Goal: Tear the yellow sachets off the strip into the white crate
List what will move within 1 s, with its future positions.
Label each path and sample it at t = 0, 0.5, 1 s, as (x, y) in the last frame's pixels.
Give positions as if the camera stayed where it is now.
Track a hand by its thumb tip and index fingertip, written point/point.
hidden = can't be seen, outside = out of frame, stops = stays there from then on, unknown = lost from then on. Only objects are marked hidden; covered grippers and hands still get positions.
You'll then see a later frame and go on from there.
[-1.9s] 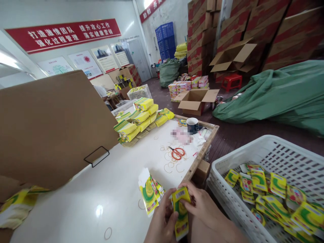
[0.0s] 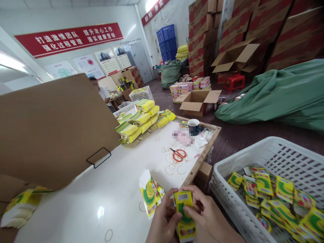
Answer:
yellow-green printed paper box: (185, 215) (186, 216) (192, 208)
left hand: (183, 214)/(178, 191) (182, 214)/(177, 191) (177, 202)/(175, 190)
right hand: (187, 206)/(182, 192) (189, 200)/(184, 193) (202, 196)/(196, 194)

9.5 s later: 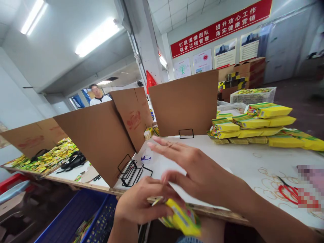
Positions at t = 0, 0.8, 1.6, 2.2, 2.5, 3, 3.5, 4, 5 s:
yellow-green printed paper box: (182, 217) (171, 171) (166, 170) (171, 186) (189, 187) (192, 187) (152, 221) (185, 185) (208, 188)
left hand: (174, 214)/(180, 205) (171, 163)/(170, 153) (164, 172)/(163, 164) (172, 175)/(172, 168) (189, 177)/(187, 169) (191, 179)/(190, 170) (107, 189)/(109, 188) (186, 181)/(178, 167) (209, 174)/(207, 172)
right hand: (157, 171)/(149, 148) (179, 175)/(181, 170) (146, 217)/(145, 211) (157, 223)/(178, 231) (201, 178)/(199, 181) (197, 178)/(195, 172) (149, 212)/(142, 209) (190, 176)/(188, 170) (215, 182)/(213, 176)

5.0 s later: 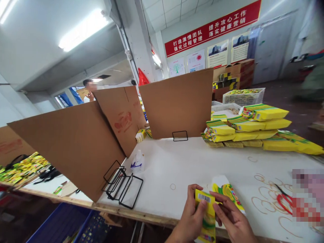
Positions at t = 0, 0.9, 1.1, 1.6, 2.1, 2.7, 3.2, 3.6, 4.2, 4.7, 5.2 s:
yellow-green printed paper box: hidden (234, 187) (234, 187) (231, 183) (238, 196) (238, 193) (245, 201) (254, 214) (252, 208) (254, 209) outside
left hand: (207, 200)/(204, 193) (239, 210)/(236, 192) (233, 204)/(235, 200) (233, 208)/(237, 202) (233, 191)/(239, 189) (240, 193)/(236, 189) (243, 201)/(232, 180) (250, 212)/(240, 194) (251, 208)/(248, 192) (255, 208)/(251, 191) (255, 213)/(251, 189)

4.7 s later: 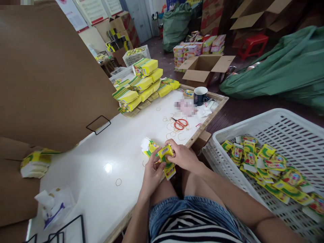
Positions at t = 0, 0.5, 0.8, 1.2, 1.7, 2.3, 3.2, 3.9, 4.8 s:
yellow-green printed paper box: (167, 161) (217, 142) hidden hidden hidden hidden hidden hidden hidden
yellow-green printed paper box: hidden (153, 150) (154, 152) (153, 151) (155, 161) (160, 155) (170, 167) (174, 161) hidden
left hand: (166, 162)/(161, 148) (169, 161)/(161, 146) (161, 165)/(161, 159) (161, 168)/(164, 158) (150, 162)/(156, 153) (157, 157)/(148, 148) (166, 171)/(160, 151) (172, 165)/(167, 148) (163, 164)/(164, 157)
right hand: (170, 157)/(165, 147) (213, 142)/(209, 137) (187, 145)/(185, 147) (162, 155)/(159, 153) (161, 159)/(162, 158) (164, 156)/(166, 159) (171, 153)/(163, 150) (176, 158)/(171, 148) (182, 149)/(180, 147)

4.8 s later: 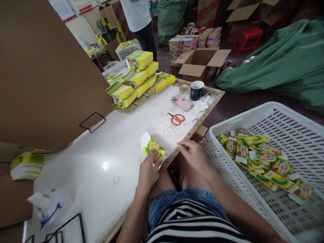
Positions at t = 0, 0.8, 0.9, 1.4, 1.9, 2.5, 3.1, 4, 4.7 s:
yellow-green printed paper box: (153, 148) (158, 159) (160, 158) (162, 155) (170, 167) (170, 164) hidden hidden hidden
yellow-green printed paper box: hidden hidden hidden hidden (150, 146) (150, 146) (154, 150) (157, 162) (161, 161)
left hand: (160, 161)/(161, 154) (151, 161)/(158, 154) (155, 160)/(161, 153) (161, 159)/(148, 146) (167, 165)/(158, 148) (168, 163)/(163, 150) (161, 161)/(158, 152) (150, 163)/(156, 158) (157, 157)/(157, 154)
right hand: (179, 145)/(177, 143) (161, 154)/(162, 152) (161, 156)/(161, 153) (166, 156)/(165, 143) (170, 150)/(166, 144) (171, 158)/(169, 148) (199, 141)/(199, 133) (161, 158)/(162, 156) (162, 160)/(164, 158)

